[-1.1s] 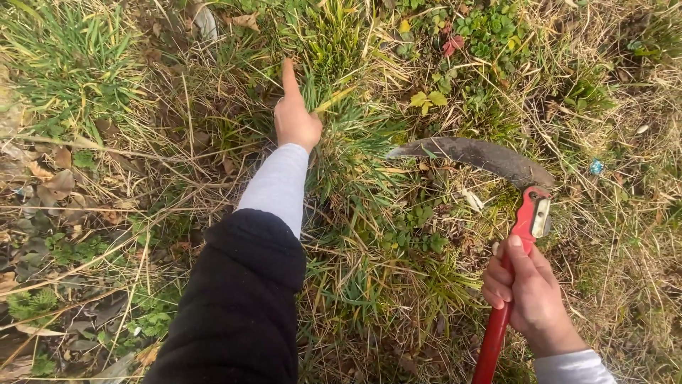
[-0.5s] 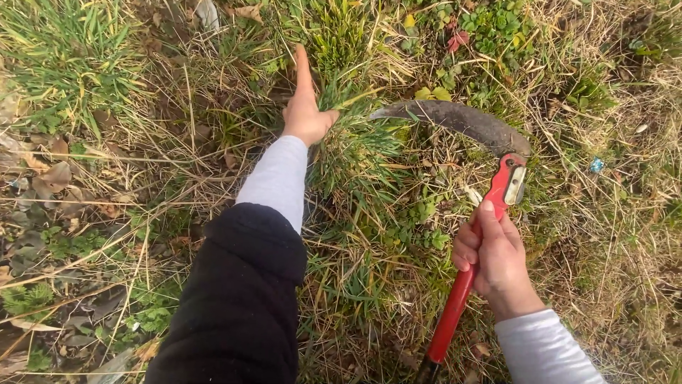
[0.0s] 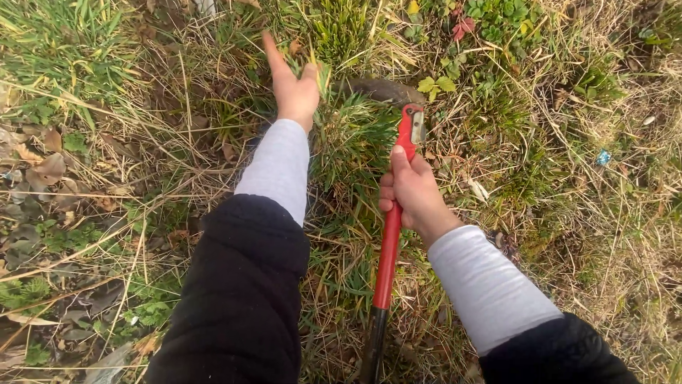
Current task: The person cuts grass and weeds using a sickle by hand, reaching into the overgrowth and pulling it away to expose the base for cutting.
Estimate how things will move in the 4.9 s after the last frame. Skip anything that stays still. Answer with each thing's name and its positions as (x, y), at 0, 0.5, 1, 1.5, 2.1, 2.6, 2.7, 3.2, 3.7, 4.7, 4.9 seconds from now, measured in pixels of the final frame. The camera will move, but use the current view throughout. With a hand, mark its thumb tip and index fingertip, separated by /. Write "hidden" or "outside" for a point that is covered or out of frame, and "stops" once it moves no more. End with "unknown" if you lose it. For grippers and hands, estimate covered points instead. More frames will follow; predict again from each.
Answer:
red-handled sickle: (406, 132) (372, 133) (397, 171) (508, 239) (520, 234) (428, 169) (403, 172) (387, 185) (401, 230) (524, 255) (525, 253)
left hand: (312, 67)/(262, 31) (299, 41)/(294, 46) (312, 38)/(301, 46) (360, 272)/(338, 227) (372, 115)/(338, 55) (290, 50)/(318, 54) (290, 51)/(317, 53) (293, 49)/(311, 61) (299, 72)/(318, 84) (356, 174)/(321, 122) (366, 143)/(346, 108)
right hand: (396, 147)/(394, 160) (365, 147)/(364, 155) (389, 192)/(384, 197) (488, 258)/(493, 281) (497, 248)/(496, 271) (408, 186)/(406, 193) (387, 186)/(389, 196) (369, 200)/(370, 210) (387, 248)/(392, 262) (499, 270)/(496, 293) (501, 268)/(498, 291)

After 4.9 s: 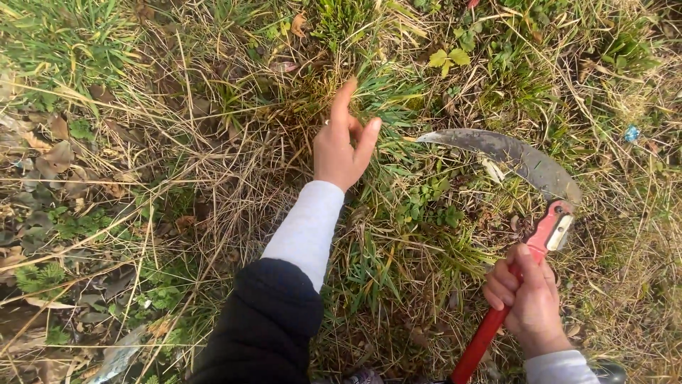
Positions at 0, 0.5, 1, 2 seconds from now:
red-handled sickle: (542, 230) (448, 161) (369, 157) (441, 256)
left hand: (373, 118)/(352, 81) (281, 85)/(319, 78) (270, 62)/(314, 67) (271, 209)/(300, 208)
right hand: (516, 247)/(513, 270) (434, 181)/(431, 200) (362, 174)/(367, 190) (430, 278)/(439, 298)

